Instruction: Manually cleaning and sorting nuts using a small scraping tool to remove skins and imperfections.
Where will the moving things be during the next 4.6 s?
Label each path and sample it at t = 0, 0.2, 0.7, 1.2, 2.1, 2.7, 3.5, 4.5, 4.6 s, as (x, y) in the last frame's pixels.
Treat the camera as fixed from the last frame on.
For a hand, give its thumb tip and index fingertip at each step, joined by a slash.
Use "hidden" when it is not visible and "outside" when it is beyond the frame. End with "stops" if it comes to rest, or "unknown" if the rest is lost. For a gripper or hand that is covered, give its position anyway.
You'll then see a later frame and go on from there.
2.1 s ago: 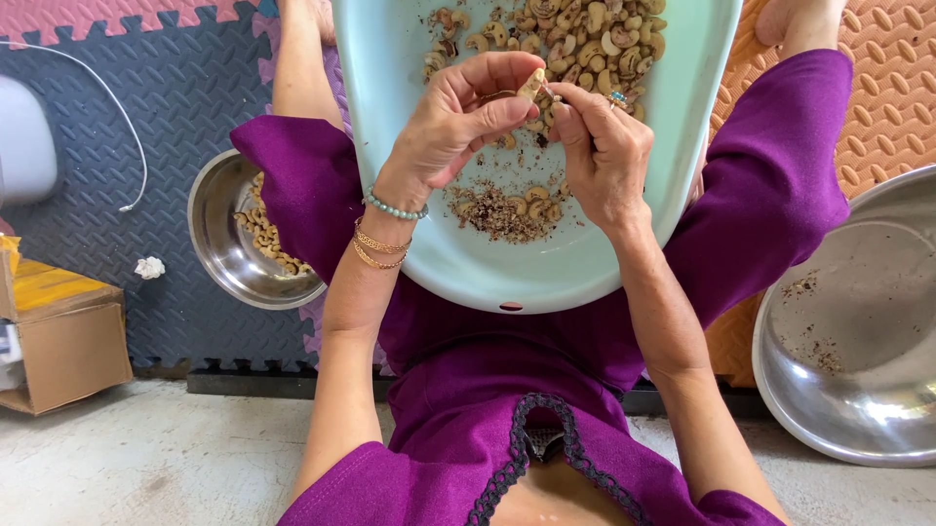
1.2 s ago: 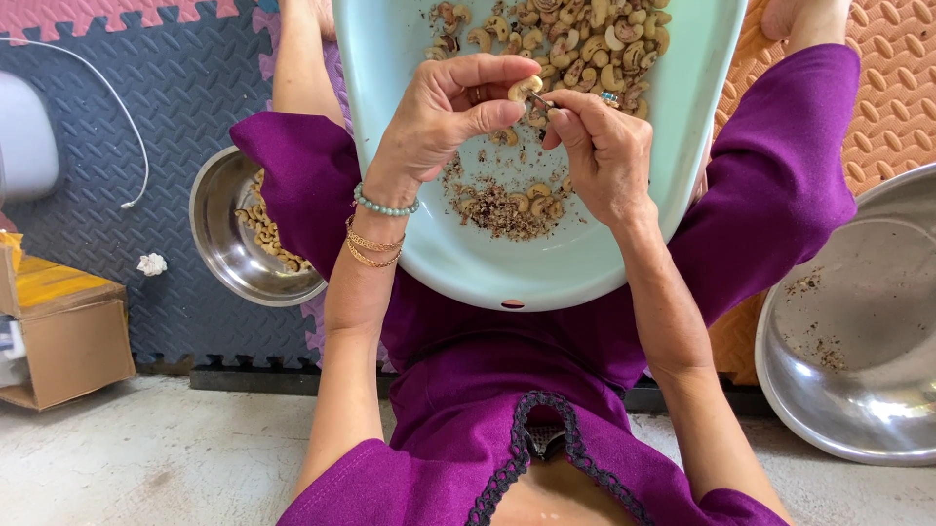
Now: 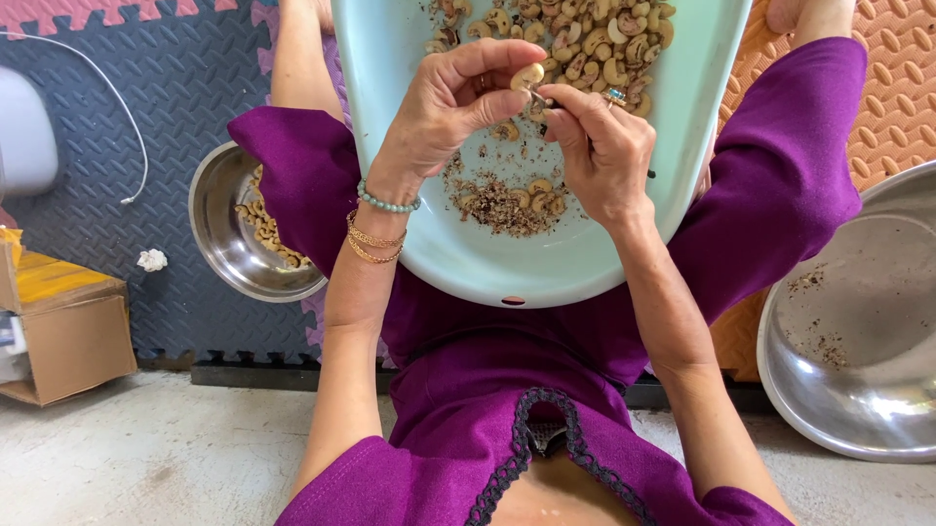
small black-handled scraping knife: (547, 101) (548, 99) (550, 96) (554, 93) (546, 104) (547, 104) (557, 93) (574, 73) (571, 77)
right hand: (546, 109)/(547, 91) (546, 107)/(547, 87) (546, 96)/(551, 80) (555, 100)/(551, 84) (540, 109)/(545, 88) (549, 106)/(544, 93) (551, 99)/(560, 79) (567, 87)/(575, 60) (562, 94)/(568, 66)

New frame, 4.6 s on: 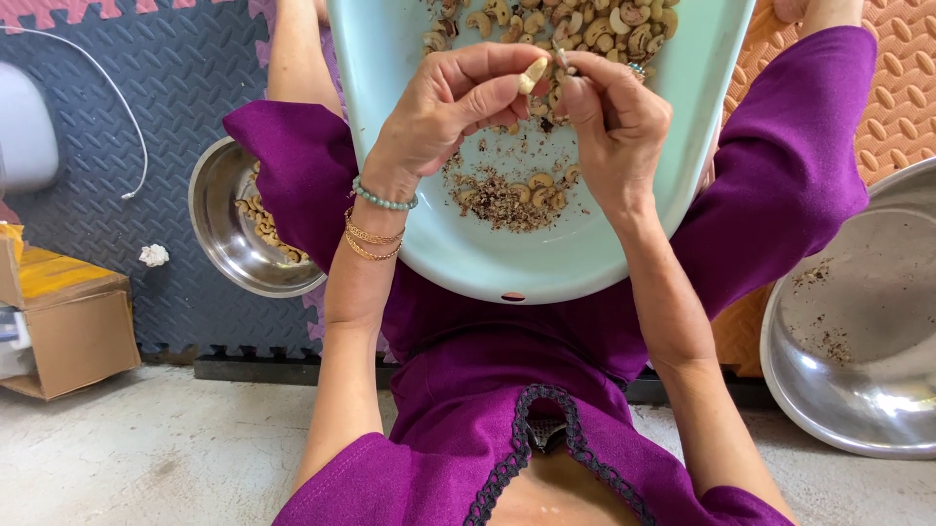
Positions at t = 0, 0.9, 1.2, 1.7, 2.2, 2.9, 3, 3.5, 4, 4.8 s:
small black-handled scraping knife: (570, 69) (549, 85) (554, 80) (559, 80) (564, 83) (558, 86) (559, 85) (560, 84) (561, 83) (590, 67)
pale cashew nut: (532, 75) (528, 63) (526, 65) (527, 62) (519, 55) (524, 62) (526, 63) (526, 61) (526, 68) (428, 88)
left hand: (513, 93)/(534, 56) (519, 88)/(525, 43) (515, 87)/(522, 44) (506, 71)/(531, 40) (501, 58)/(523, 39) (511, 72)/(526, 45) (514, 78)/(529, 49) (516, 72)/(529, 45) (515, 83)/(527, 52) (408, 104)/(412, 82)
right hand: (561, 86)/(567, 57) (546, 90)/(552, 68) (551, 82)/(559, 61) (550, 87)/(556, 59) (553, 89)/(560, 62) (551, 87)/(558, 70) (553, 85)/(560, 68) (553, 89)/(561, 69) (553, 85)/(561, 67) (581, 78)/(577, 63)

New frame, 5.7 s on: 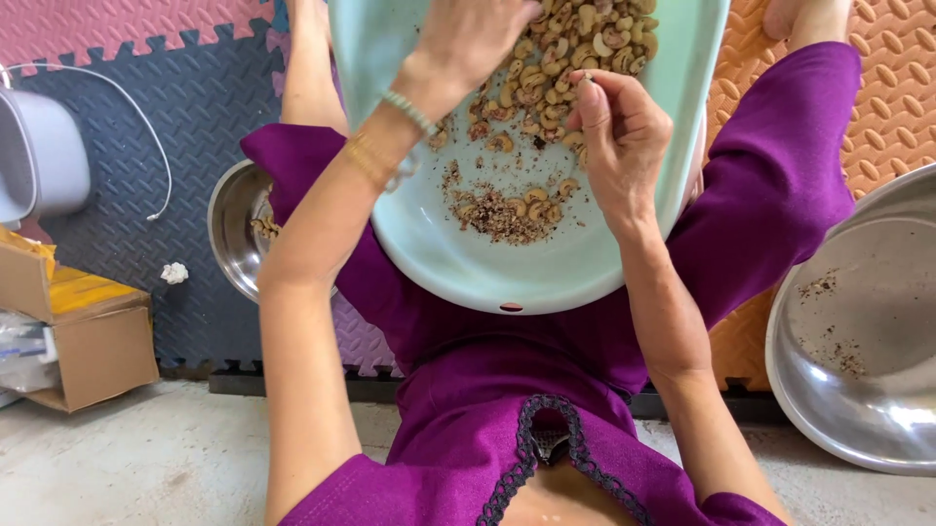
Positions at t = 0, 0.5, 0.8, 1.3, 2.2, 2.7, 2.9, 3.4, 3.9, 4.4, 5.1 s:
small black-handled scraping knife: (588, 79) (589, 78) (586, 80) (592, 91) (600, 85) (566, 93) (560, 96) (559, 96) (573, 89) (556, 93) (555, 92)
pale cashew nut: hidden hidden (553, 44) (563, 74) (558, 85) (532, 66) (533, 63) (535, 66) (535, 72) stops
right hand: (579, 89)/(576, 73) (582, 87)/(578, 72) (577, 91)/(577, 72) (562, 92)/(573, 66) (574, 90)/(573, 84) (562, 101)/(559, 83) (557, 103)/(557, 85) (555, 102)/(555, 83) (562, 95)/(558, 79) (549, 100)/(552, 78) (547, 98)/(552, 78)

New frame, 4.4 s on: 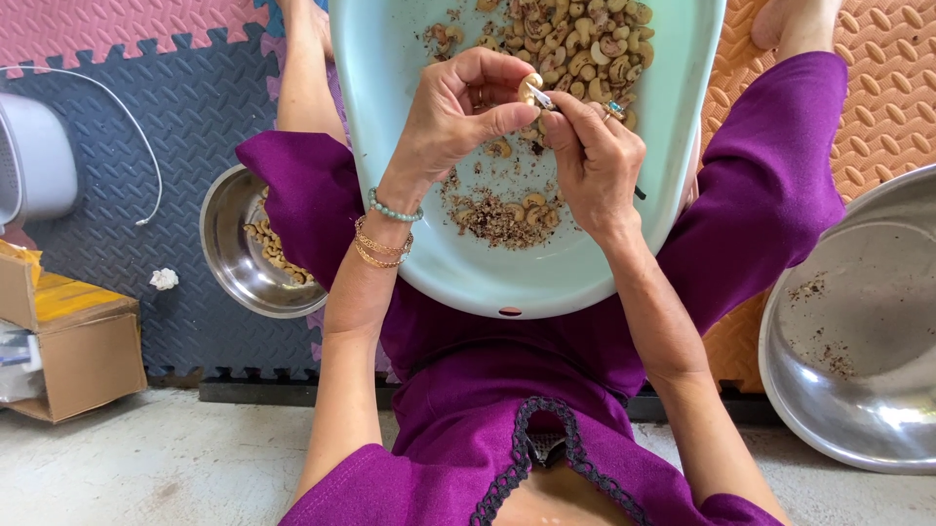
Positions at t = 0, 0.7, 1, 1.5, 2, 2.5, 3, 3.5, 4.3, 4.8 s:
small black-handled scraping knife: (553, 107) (552, 105) (551, 105) (576, 113) (584, 100) (591, 99) (560, 104) (560, 104) (558, 102) (561, 91)
pale cashew nut: (529, 89) (527, 88) (528, 90) (539, 99) (548, 89) (545, 89) (542, 82) (540, 89) (533, 82) (538, 93)
left hand: (530, 122)/(528, 75) (530, 121)/(525, 77) (530, 120)/(525, 85) (530, 123)/(537, 92) (544, 117)/(550, 76) (544, 122)/(543, 74) (536, 113)/(534, 71) (534, 117)/(533, 83) (534, 108)/(528, 77) (538, 112)/(536, 85)
right hand: (546, 114)/(549, 92) (544, 112)/(549, 92) (548, 108)/(554, 91) (539, 115)/(555, 81) (554, 111)/(558, 101) (560, 108)/(558, 96) (556, 108)/(553, 87) (557, 108)/(558, 85) (552, 109)/(556, 91) (556, 97)/(559, 78)

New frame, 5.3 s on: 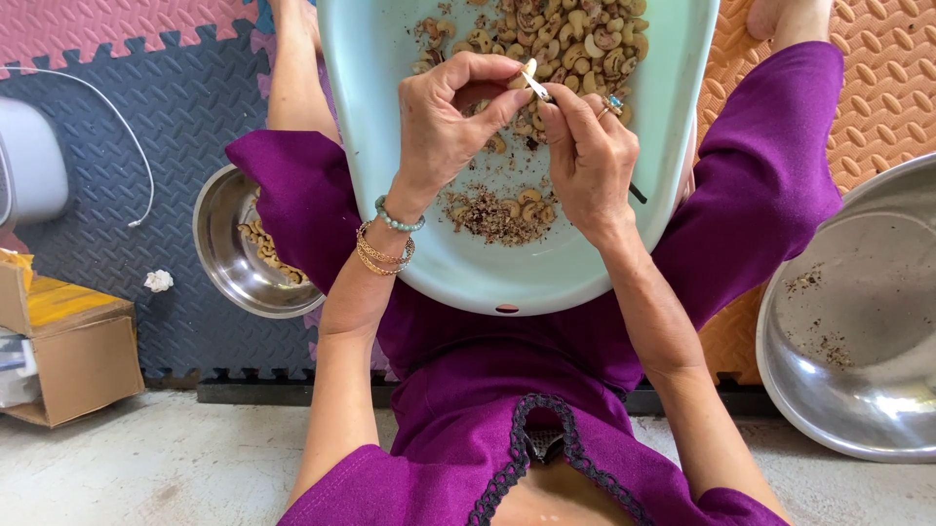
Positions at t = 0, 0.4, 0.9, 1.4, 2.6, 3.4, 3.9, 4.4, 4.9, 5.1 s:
small black-handled scraping knife: (550, 99) (549, 96) (547, 99) (563, 81) (575, 103) (565, 107) (575, 114) stops
pale cashew nut: (524, 76) (523, 79) (522, 76) (532, 91) (534, 90) (535, 83) (541, 90) (534, 90) (533, 84) (528, 83)
left hand: (527, 98)/(517, 71) (527, 101)/(518, 74) (524, 101)/(516, 73) (530, 116)/(527, 82) (509, 95)/(515, 66) (535, 112)/(533, 64) (538, 116)/(543, 75) (529, 102)/(537, 68) (524, 98)/(535, 65) (523, 98)/(530, 65)
right hand: (543, 105)/(547, 85) (545, 101)/(548, 82) (540, 106)/(544, 84) (555, 94)/(556, 69) (541, 111)/(550, 86) (534, 110)/(543, 93) (533, 109)/(556, 95) (537, 110)/(552, 102) (535, 111)/(548, 94) (534, 107)/(548, 88)

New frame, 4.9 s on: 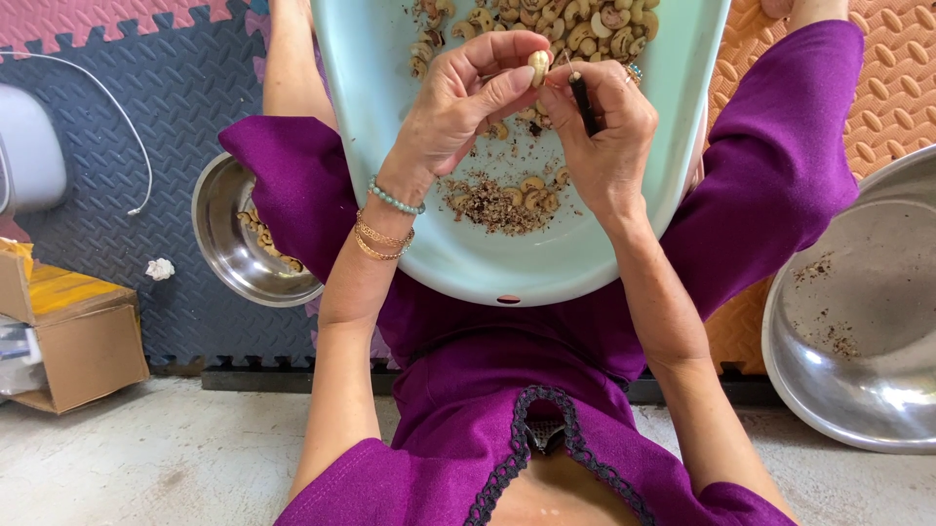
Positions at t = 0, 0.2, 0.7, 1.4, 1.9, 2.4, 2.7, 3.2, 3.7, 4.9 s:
small black-handled scraping knife: (582, 99) (583, 98) (579, 100) (551, 88) (549, 90) (559, 72) (556, 82) (552, 87) stops
pale cashew nut: (538, 66) (533, 65) (538, 68) (522, 51) (520, 47) (531, 59) (526, 50) (522, 44) stops
left hand: (529, 81)/(540, 45) (528, 81)/(535, 45) (521, 84)/(523, 62) (523, 84)/(519, 27) (522, 83)/(512, 28) (530, 90)/(522, 36) (526, 85)/(519, 30) (521, 83)/(513, 21) (523, 82)/(516, 20) (522, 79)/(512, 28)

